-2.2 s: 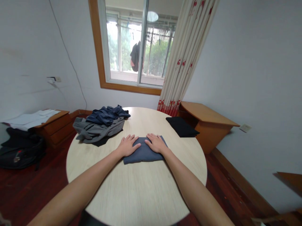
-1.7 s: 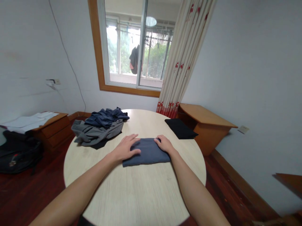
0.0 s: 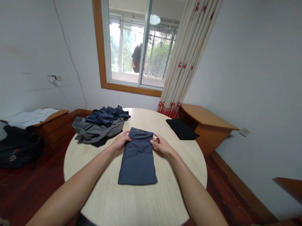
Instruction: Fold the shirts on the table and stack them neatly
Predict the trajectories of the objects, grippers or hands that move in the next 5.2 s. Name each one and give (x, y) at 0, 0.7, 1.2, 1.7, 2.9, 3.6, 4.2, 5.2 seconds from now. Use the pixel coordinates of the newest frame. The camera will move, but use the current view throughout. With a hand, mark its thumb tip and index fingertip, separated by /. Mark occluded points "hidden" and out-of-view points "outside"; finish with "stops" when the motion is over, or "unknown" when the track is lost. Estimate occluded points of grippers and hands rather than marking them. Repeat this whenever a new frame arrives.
folded slate-blue shirt: (139, 156) (140, 153) (171, 134) (184, 126) (186, 128) stops
navy collared shirt: (108, 116) (108, 116) (108, 116) (108, 116) (108, 116) (109, 113) (110, 115) (138, 148)
left hand: (131, 141)/(134, 133) (131, 128)/(133, 130) (135, 133)/(139, 140) (136, 135)/(140, 143) (142, 145)/(140, 143) (114, 124)/(115, 121) (111, 121)/(113, 119) (133, 143)/(140, 141)

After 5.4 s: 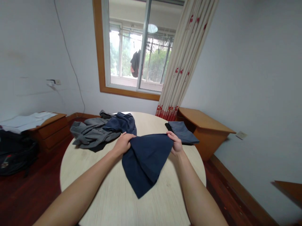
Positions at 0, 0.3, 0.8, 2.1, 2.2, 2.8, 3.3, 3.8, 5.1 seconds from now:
navy collared shirt: (140, 151) (143, 147) (149, 149) (129, 175) (129, 175) (135, 184) (132, 187) (136, 180) (139, 179)
left hand: (130, 142)/(138, 139) (133, 138)/(135, 132) (143, 157)/(147, 147) (134, 146)/(132, 139) (134, 148)/(132, 140) (143, 155)/(145, 157) (133, 144)/(132, 137) (126, 133)/(126, 128) (121, 132)/(121, 132)
right hand: (167, 134)/(164, 134) (176, 132)/(175, 130) (169, 134)/(170, 132) (150, 146)/(149, 144) (146, 146)/(146, 144) (155, 147)/(154, 144) (138, 152)/(135, 141) (160, 135)/(163, 134) (174, 137)/(174, 135)

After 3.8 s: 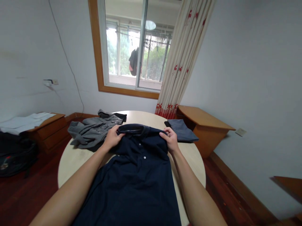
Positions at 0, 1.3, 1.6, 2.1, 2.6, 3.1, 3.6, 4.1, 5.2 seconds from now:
navy collared shirt: (134, 179) (138, 177) (139, 171) (143, 152) (146, 151) (146, 151) (144, 154) (142, 166) (142, 166)
left hand: (124, 132)/(125, 127) (119, 131)/(119, 131) (116, 126)/(115, 127) (125, 109)/(123, 103) (138, 168)/(139, 153) (130, 171)/(131, 158) (113, 160)/(116, 158) (139, 158)/(140, 152) unknown
right hand: (159, 133)/(162, 132) (173, 135)/(173, 133) (177, 127)/(178, 125) (159, 114)/(164, 106) (154, 153)/(154, 145) (168, 161)/(168, 154) (187, 159)/(183, 159) (147, 158)/(146, 149) (174, 150)/(171, 149)

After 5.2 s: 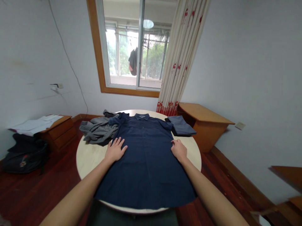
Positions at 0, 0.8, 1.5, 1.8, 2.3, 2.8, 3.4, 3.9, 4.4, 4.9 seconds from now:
navy collared shirt: (145, 158) (145, 160) (145, 156) (145, 156) (148, 153) (148, 155) (144, 153) (144, 152) stops
right hand: (173, 143)/(171, 143) (175, 145)/(172, 145) (145, 137)/(145, 132) (157, 126)/(157, 126) (165, 124)/(164, 121) (180, 124)/(181, 122) (150, 131)/(152, 127) (156, 130)/(158, 127) stops

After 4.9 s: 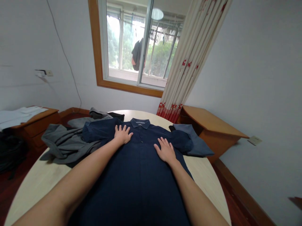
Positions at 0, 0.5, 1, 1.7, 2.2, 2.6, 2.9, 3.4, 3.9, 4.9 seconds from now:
navy collared shirt: (139, 169) (139, 169) (139, 169) (137, 174) (137, 175) (137, 175) (138, 174) (137, 172) (136, 172) (140, 175)
left hand: (132, 133)/(128, 127) (136, 137)/(131, 130) (136, 137)/(131, 130) (115, 125)/(110, 121) (95, 121)/(92, 117) (121, 124)/(119, 125) (122, 130)/(117, 130) (116, 124)/(112, 127) (121, 120)/(117, 121) (123, 163)/(124, 151)
right hand: (155, 145)/(159, 139) (145, 134)/(148, 129) (154, 130)/(159, 128) (146, 146)/(148, 140) unknown

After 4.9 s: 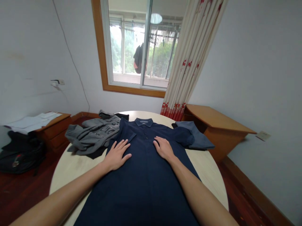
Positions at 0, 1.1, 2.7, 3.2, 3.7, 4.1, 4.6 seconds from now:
bunch of gray and black shirts: (93, 135) (98, 127) (106, 110) (89, 84) (105, 121) (101, 122) (101, 122)
left hand: (131, 154)/(132, 145) (115, 128)/(114, 122) (103, 101)/(98, 98) (89, 66)/(74, 57) (107, 121)/(102, 112) (115, 130)/(113, 118) (126, 138)/(127, 135)

